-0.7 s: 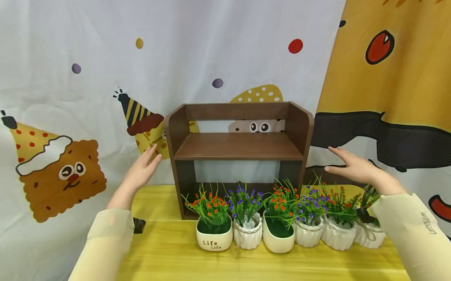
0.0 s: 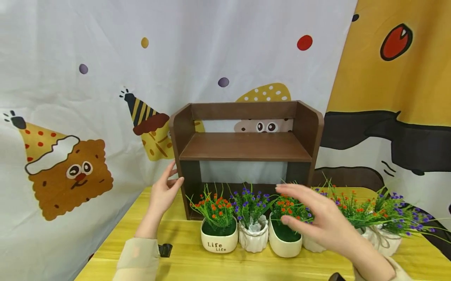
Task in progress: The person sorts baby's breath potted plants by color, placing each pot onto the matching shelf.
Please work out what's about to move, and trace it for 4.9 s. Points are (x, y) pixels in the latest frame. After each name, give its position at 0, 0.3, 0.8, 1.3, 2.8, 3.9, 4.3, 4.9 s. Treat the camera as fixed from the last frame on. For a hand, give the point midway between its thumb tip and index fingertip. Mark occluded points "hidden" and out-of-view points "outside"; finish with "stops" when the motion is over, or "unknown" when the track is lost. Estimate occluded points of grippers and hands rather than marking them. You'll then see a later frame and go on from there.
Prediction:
cream "Life" pot with orange flowers: (219, 230) (219, 230) (219, 230) (219, 230) (213, 230) (210, 233) (211, 235) (216, 233)
right hand: (281, 205) (247, 241) (234, 251) (233, 244) (227, 237) (217, 233) (219, 234) (227, 230)

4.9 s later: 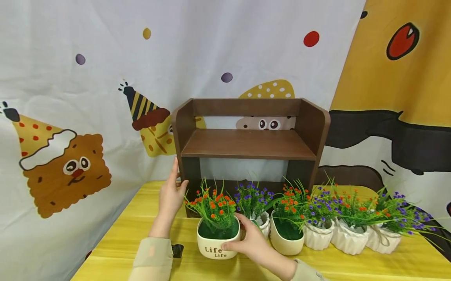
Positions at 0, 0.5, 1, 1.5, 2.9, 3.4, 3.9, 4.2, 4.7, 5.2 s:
cream "Life" pot with orange flowers: (218, 232) (218, 226) (224, 220) (229, 214) (237, 183) (243, 166) (241, 150) (237, 140) (229, 126) (229, 119)
right hand: (230, 229) (230, 224) (239, 217) (240, 211) (247, 188) (255, 164) (252, 152) (251, 137) (241, 123) (239, 116)

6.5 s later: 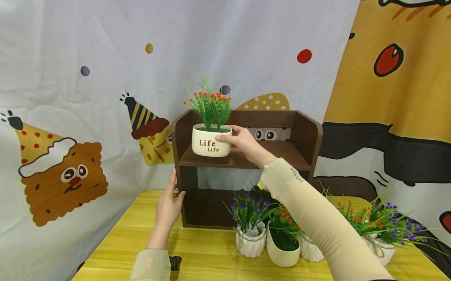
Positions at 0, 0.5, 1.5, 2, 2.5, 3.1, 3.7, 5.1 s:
cream "Life" pot with orange flowers: (211, 134) (209, 136) (205, 139) stops
right hand: (220, 131) (216, 133) (212, 137) (210, 137) (214, 135) (222, 147) (251, 224) (265, 251)

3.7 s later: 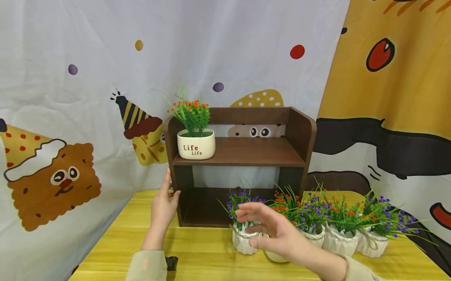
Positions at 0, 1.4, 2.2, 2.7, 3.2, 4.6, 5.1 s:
white ribbed pot with purple flowers: (244, 227) (244, 227) (244, 227) (244, 227) (243, 227) (236, 228) (231, 223)
right hand: (246, 223) (261, 249) (259, 244) (259, 244) (252, 236) (238, 228) (232, 223)

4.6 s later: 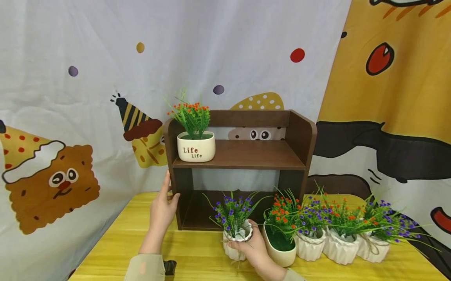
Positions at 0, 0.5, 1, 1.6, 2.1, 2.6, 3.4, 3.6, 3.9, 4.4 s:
white ribbed pot with purple flowers: (236, 232) (230, 227) (224, 219) (215, 211) (210, 207) (208, 203) (203, 202) stops
right hand: (238, 231) (232, 226) (224, 219) (216, 211) (210, 207) (209, 203) (204, 201) stops

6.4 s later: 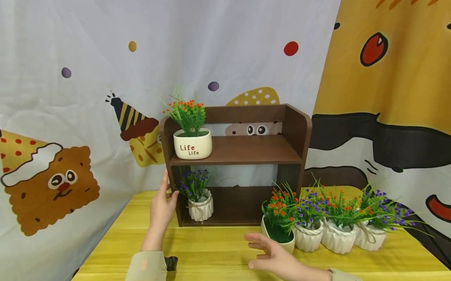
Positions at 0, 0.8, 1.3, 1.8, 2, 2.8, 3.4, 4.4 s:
cream "Life" pot with orange flowers: (279, 229) (279, 229) (278, 231) (274, 231) (273, 231) (269, 231) (267, 227) (265, 209)
right hand: (248, 248) (299, 242) (290, 238) (279, 237) (278, 235) (274, 234) (270, 231) (268, 217)

